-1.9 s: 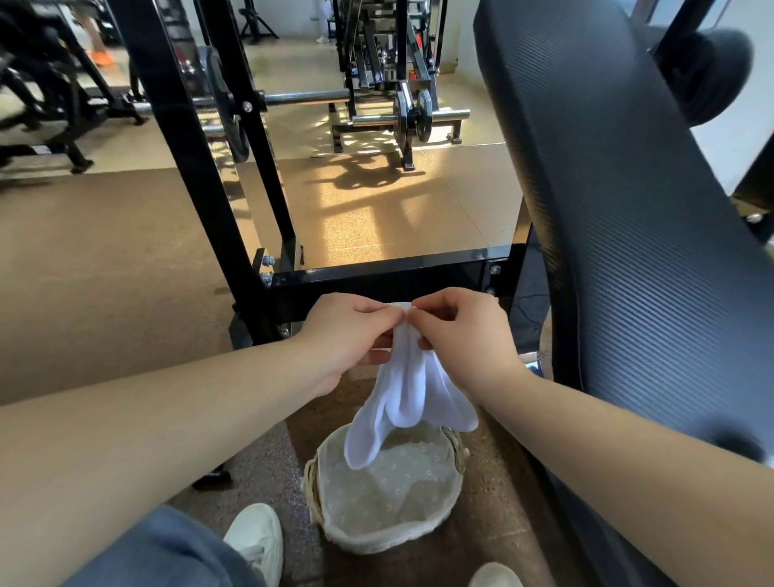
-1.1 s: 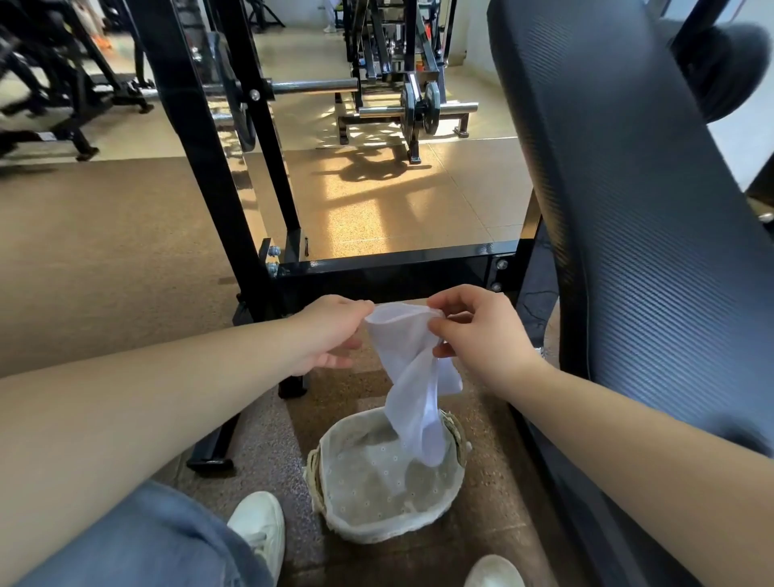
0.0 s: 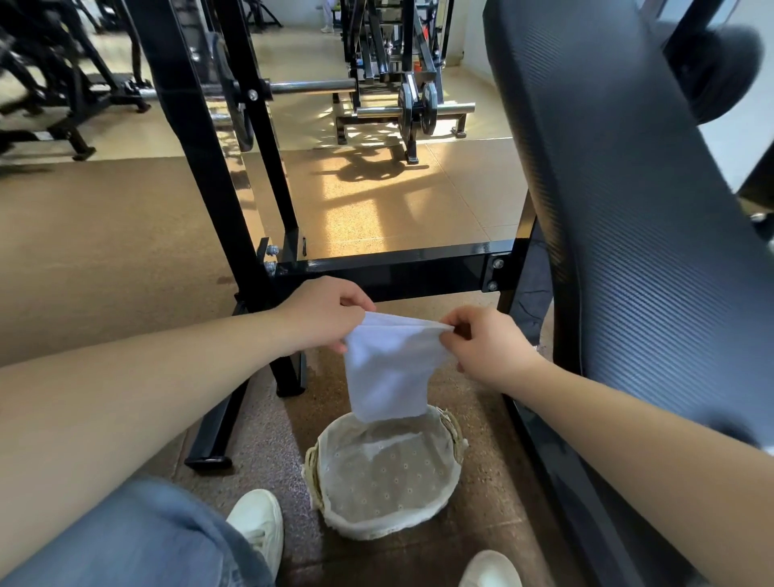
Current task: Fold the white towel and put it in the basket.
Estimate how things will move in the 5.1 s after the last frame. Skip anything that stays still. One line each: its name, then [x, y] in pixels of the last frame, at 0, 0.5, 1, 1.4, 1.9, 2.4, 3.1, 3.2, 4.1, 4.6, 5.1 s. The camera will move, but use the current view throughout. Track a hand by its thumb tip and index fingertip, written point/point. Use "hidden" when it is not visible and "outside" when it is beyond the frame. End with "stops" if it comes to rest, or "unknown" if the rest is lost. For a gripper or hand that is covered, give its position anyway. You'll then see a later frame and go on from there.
white towel: [391, 363] [400, 368] [411, 356] [401, 348] [413, 366] [409, 368] [407, 354] [408, 358] [396, 343] [395, 344] [406, 340]
left hand: [349, 309]/[377, 312] [371, 338]/[375, 323] [376, 332]/[366, 302] [378, 336]/[390, 305] [375, 338]/[386, 302] [370, 330]/[382, 314] [371, 304]/[375, 300] [371, 303]/[375, 295] [363, 309]/[380, 295] [365, 313]/[374, 293] [383, 331]/[392, 283]
right hand: [446, 329]/[438, 334] [450, 312]/[449, 314] [455, 317]/[476, 290] [439, 341]/[433, 308] [446, 329]/[441, 300] [448, 337]/[442, 326] [444, 325]/[447, 310] [446, 319]/[447, 303] [446, 315]/[455, 267] [440, 318]/[430, 289] [440, 338]/[443, 289]

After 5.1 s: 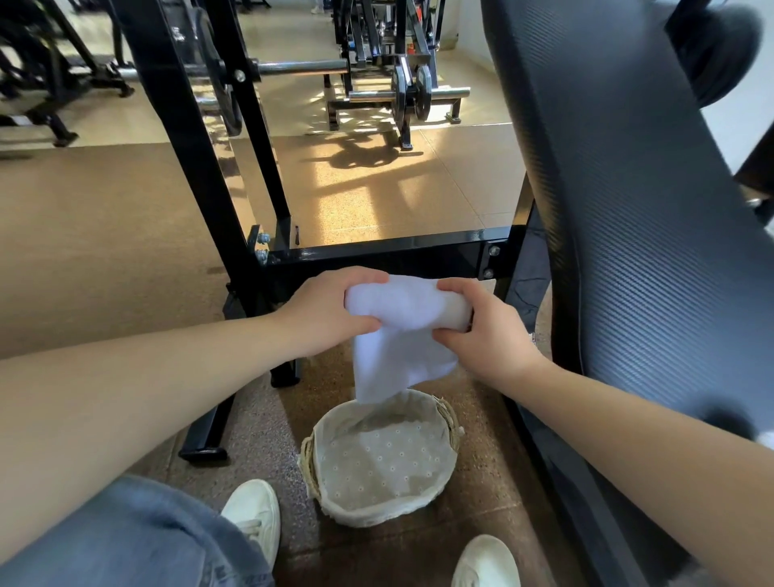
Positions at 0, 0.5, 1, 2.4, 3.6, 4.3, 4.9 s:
white towel: [403, 329] [408, 326] [411, 314] [411, 319] [410, 319] [400, 353] [392, 342]
left hand: [378, 320]/[387, 270] [372, 309]/[383, 280] [362, 281]/[368, 280] [371, 332]/[385, 287] [406, 324]/[382, 253] [412, 307]/[401, 277] [389, 273]/[381, 265]
right hand: [437, 327]/[440, 277] [444, 315]/[439, 292] [462, 288]/[468, 261] [451, 328]/[439, 296] [408, 312]/[434, 282] [406, 304]/[400, 291] [390, 349]/[404, 258]

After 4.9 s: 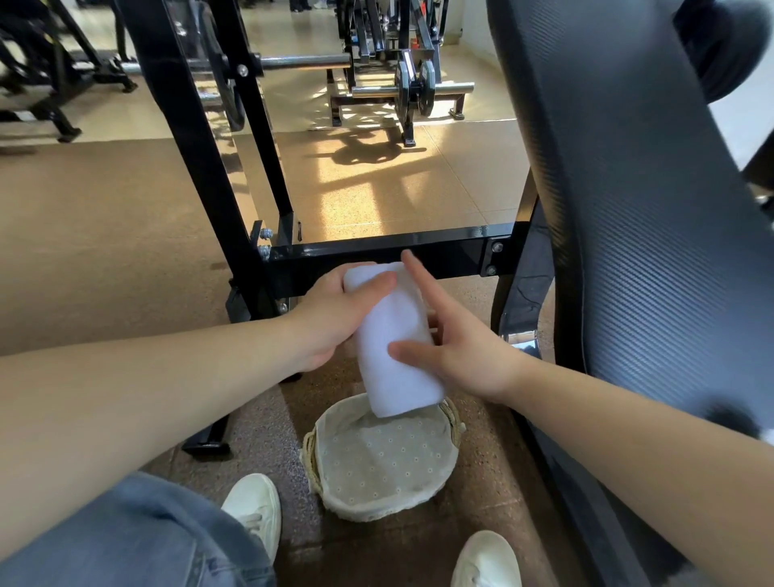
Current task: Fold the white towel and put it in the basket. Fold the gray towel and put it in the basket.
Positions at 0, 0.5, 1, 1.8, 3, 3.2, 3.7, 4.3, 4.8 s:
white towel: [394, 338] [389, 355] [368, 399] [348, 452] [341, 458] [342, 462] stops
left hand: [391, 268]/[384, 261] [383, 295]/[379, 308] [359, 354]/[358, 363] [329, 453]/[330, 425] [326, 451]/[324, 426] [328, 450]/[327, 424] [330, 447]/[326, 419] [369, 380]/[369, 348] [462, 343]/[466, 302]
right hand: [392, 345]/[406, 253] [381, 368]/[393, 285] [360, 413]/[366, 337] [347, 463]/[352, 408] [337, 471]/[328, 440] [342, 482]/[329, 435] [352, 465]/[340, 423] [394, 383]/[377, 332] [491, 349]/[476, 285]

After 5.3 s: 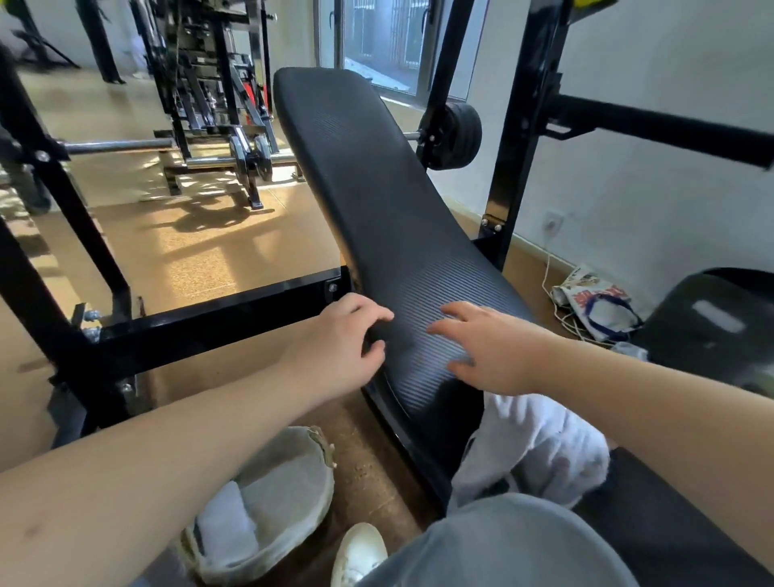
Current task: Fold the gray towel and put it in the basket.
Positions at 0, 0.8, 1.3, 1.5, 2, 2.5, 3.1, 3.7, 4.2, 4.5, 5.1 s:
gray towel with printed logo: [532, 445] [533, 429] [542, 418] [546, 409] [575, 354] [541, 355] [536, 370] [568, 380] [530, 352] [523, 358] [530, 340]
left hand: [383, 337]/[391, 310] [513, 396]/[494, 382] [484, 304]/[485, 291] [506, 316]/[499, 291] [530, 367]/[525, 323] [470, 265]/[460, 269] [510, 328]/[481, 268] [539, 357]/[535, 340] [458, 267]/[457, 239] [455, 238]/[460, 241] [402, 234]/[397, 235]
right hand: [447, 360]/[426, 323] [512, 336]/[523, 338] [503, 362]/[517, 356] [523, 309]/[530, 325] [594, 211]/[580, 231] [528, 250]/[544, 258] [576, 261]/[560, 259] [575, 262]/[569, 253] [560, 211]/[563, 200] [548, 191]/[541, 204] [601, 175]/[571, 145]

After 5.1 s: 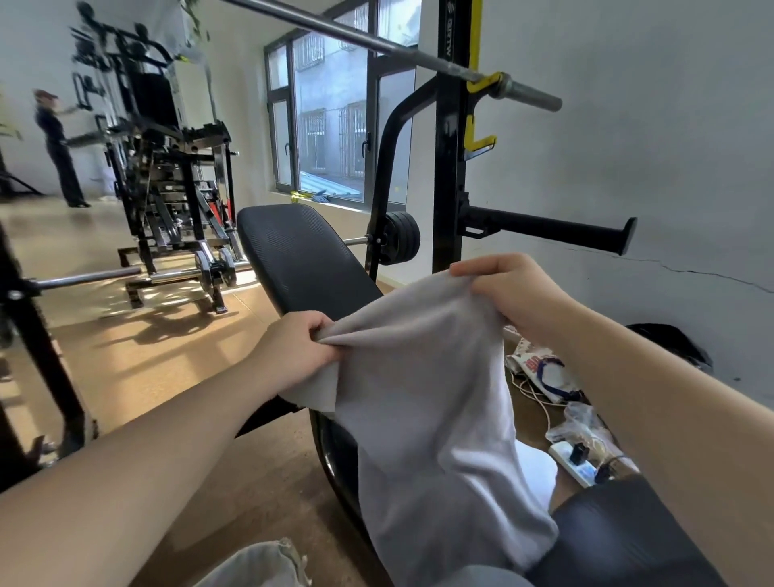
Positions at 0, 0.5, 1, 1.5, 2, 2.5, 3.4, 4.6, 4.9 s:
gray towel with printed logo: [433, 418] [425, 387] [429, 344] [430, 291] [373, 310] [365, 328] [342, 337] [358, 367] [375, 377]
left hand: [341, 342]/[337, 345] [305, 289]/[306, 293] [254, 193]/[266, 197] [253, 87]/[253, 88] [245, 176]/[237, 173] [251, 252]/[256, 228] [253, 269]/[248, 250] [365, 347]/[374, 337] [379, 368]/[387, 359]
right hand: [475, 287]/[449, 271] [496, 222]/[466, 194] [551, 156]/[543, 89] [555, 92]/[560, 17] [428, 174]/[434, 135] [384, 226]/[385, 215] [360, 258]/[367, 265] [413, 384]/[406, 332] [456, 388]/[466, 371]

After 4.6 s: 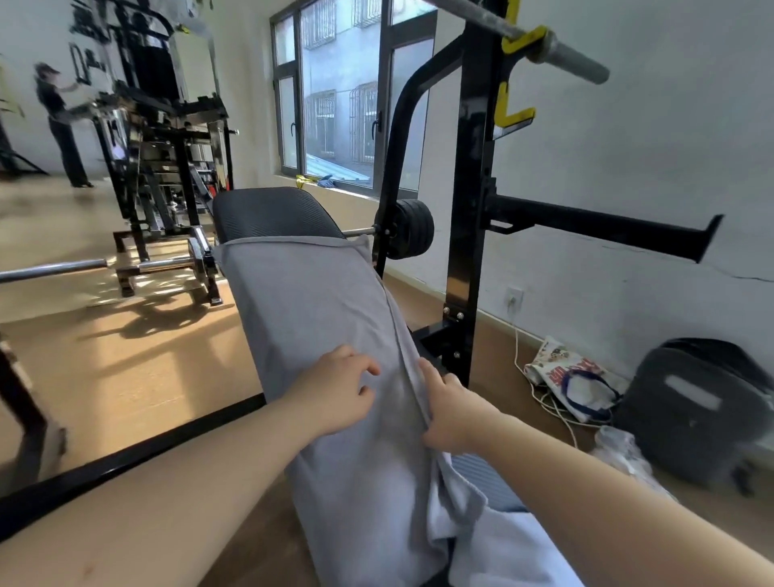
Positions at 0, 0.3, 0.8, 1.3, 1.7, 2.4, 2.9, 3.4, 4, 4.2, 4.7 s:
gray towel with printed logo: [357, 405] [379, 417] [370, 401] [359, 396] [352, 393] [344, 366] [350, 358] [320, 331] [319, 327] [319, 320] [311, 315]
left hand: [366, 383]/[379, 368] [385, 414]/[396, 399] [401, 449]/[407, 433] [441, 535]/[424, 474] [418, 503]/[411, 478] [372, 428]/[374, 442] [285, 332]/[291, 334] [227, 267]/[239, 269] [222, 258]/[230, 259] [223, 242]/[232, 243] [220, 238]/[227, 246]
right hand: [429, 433]/[420, 359] [486, 441]/[497, 413] [494, 444]/[474, 425] [495, 431]/[469, 423] [445, 445]/[413, 406] [478, 348]/[467, 346] [473, 309]/[462, 307] [415, 253]/[406, 248] [374, 240]/[364, 240] [360, 243]/[351, 243] [358, 248]/[352, 251]

